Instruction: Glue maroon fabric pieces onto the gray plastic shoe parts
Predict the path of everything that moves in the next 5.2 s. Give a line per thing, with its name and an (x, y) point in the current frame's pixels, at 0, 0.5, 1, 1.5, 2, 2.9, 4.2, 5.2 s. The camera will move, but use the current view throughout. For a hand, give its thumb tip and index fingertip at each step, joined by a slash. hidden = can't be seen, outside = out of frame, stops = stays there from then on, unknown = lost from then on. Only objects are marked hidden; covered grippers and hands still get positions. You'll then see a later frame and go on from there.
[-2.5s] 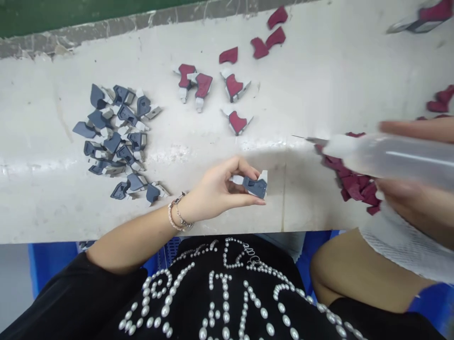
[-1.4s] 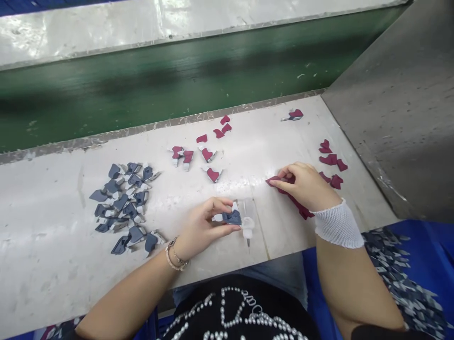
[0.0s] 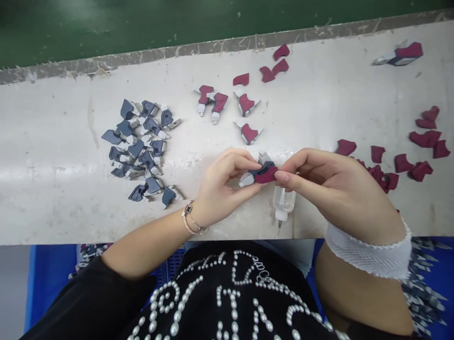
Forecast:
gray plastic shoe part: (261, 171) (262, 173) (266, 176) (266, 183) (264, 171) (272, 193) (267, 194) (270, 191)
maroon fabric piece: (266, 176) (267, 176) (270, 178) (270, 187) (265, 174) hidden hidden (270, 197)
left hand: (265, 185)/(260, 171) (273, 192)/(264, 175) (274, 198)/(267, 178) (275, 202)/(270, 184) (268, 188)/(265, 170) (273, 205)/(274, 191) (280, 215)/(286, 198) (280, 216)/(276, 217)
right hand: (271, 174)/(278, 181) (272, 175)/(281, 183) (276, 173)/(282, 175) (272, 174)/(280, 187) (271, 171)/(273, 175) (284, 198)/(280, 202) (279, 208)/(279, 211) (283, 204)/(298, 221)

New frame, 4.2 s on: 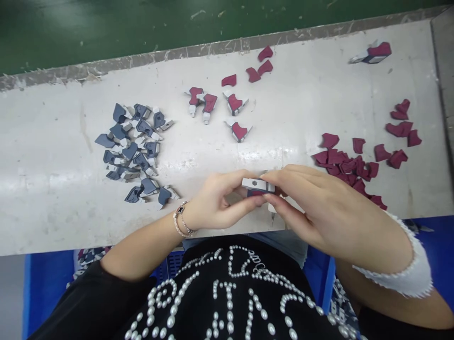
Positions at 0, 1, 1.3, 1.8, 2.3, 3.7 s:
gray plastic shoe part: (257, 186) (258, 183) (255, 200) (252, 212) (259, 197) (263, 222)
maroon fabric piece: hidden (259, 188) (258, 208) (258, 219) hidden hidden
left hand: (269, 205)/(274, 189) (268, 205)/(266, 207) (268, 224)/(265, 215) (271, 230)/(265, 222) (272, 219)/(287, 196) (275, 244)/(277, 216)
right hand: (267, 197)/(268, 201) (270, 193)/(284, 209) (276, 214)/(289, 227) (280, 219)/(286, 236) (272, 216)/(267, 196) (263, 224)/(297, 241)

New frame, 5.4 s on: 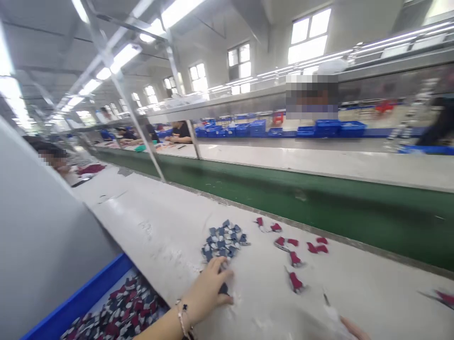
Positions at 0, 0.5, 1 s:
gray plastic shoe part: (223, 287) (234, 284) (293, 292)
left hand: (236, 310)/(237, 277) (246, 272)/(244, 274) (306, 297)/(309, 302)

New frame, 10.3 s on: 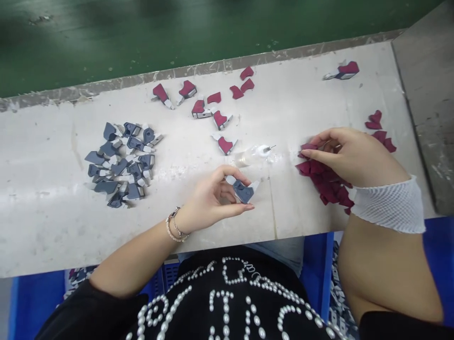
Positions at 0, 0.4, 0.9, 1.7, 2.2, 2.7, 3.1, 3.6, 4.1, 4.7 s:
clear glue bottle with needle tip: (252, 156) (252, 156) (252, 156) (252, 156) (252, 156) (252, 156) (252, 156) (252, 156) (267, 154) (366, 176)
gray plastic shoe part: (243, 191) (240, 181) (241, 181) (243, 187) (242, 183) (249, 200) (246, 202) (229, 175) (196, 126) (196, 126)
maroon fabric piece: (309, 148) (277, 183) (246, 184) (246, 190) (243, 186) (245, 199) (247, 210) (232, 179) hidden hidden
gray plastic shoe part: (149, 135) (149, 135) (149, 135) (149, 135) (149, 135) (149, 135) (149, 135) (149, 135) (148, 138) (233, 182)
left hand: (252, 210)/(243, 183) (250, 198)/(241, 175) (249, 196)/(245, 178) (250, 204)/(249, 186) (246, 198)/(243, 181) (253, 215)/(243, 205) (254, 219)/(244, 208) (237, 183)/(227, 177) (154, 141)/(154, 132) (242, 191)/(240, 179)
right hand: (297, 150)/(309, 150) (279, 182)/(283, 180) (250, 183)/(256, 188) (249, 185)/(250, 193) (248, 189)/(245, 182) (261, 203)/(261, 212) (256, 209)/(249, 209) (267, 191)/(268, 176) (254, 165)/(252, 155) (373, 186)/(323, 180)

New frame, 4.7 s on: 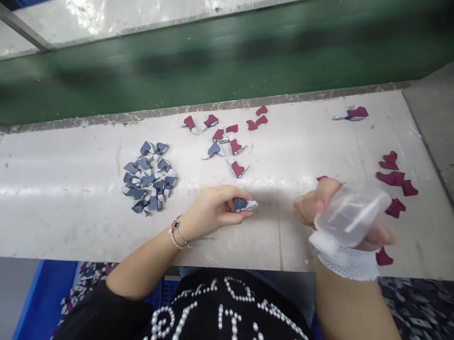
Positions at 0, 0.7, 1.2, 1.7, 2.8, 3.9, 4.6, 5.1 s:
clear glue bottle with needle tip: (349, 217) (291, 216) (282, 220) (278, 216) (275, 219) (279, 230) (280, 222) hidden
left hand: (250, 214)/(249, 202) (247, 222)/(250, 195) (252, 223)/(242, 200) (255, 226)/(243, 201) (253, 225)/(242, 200) (249, 219)/(240, 199) (246, 222)/(242, 203) (246, 222)/(243, 202)
right hand: (359, 226)/(322, 215) (262, 221)/(273, 208) (252, 221)/(268, 207) (247, 216)/(264, 209) (244, 218)/(264, 215) (251, 229)/(268, 229) (248, 219)/(269, 220) unknown

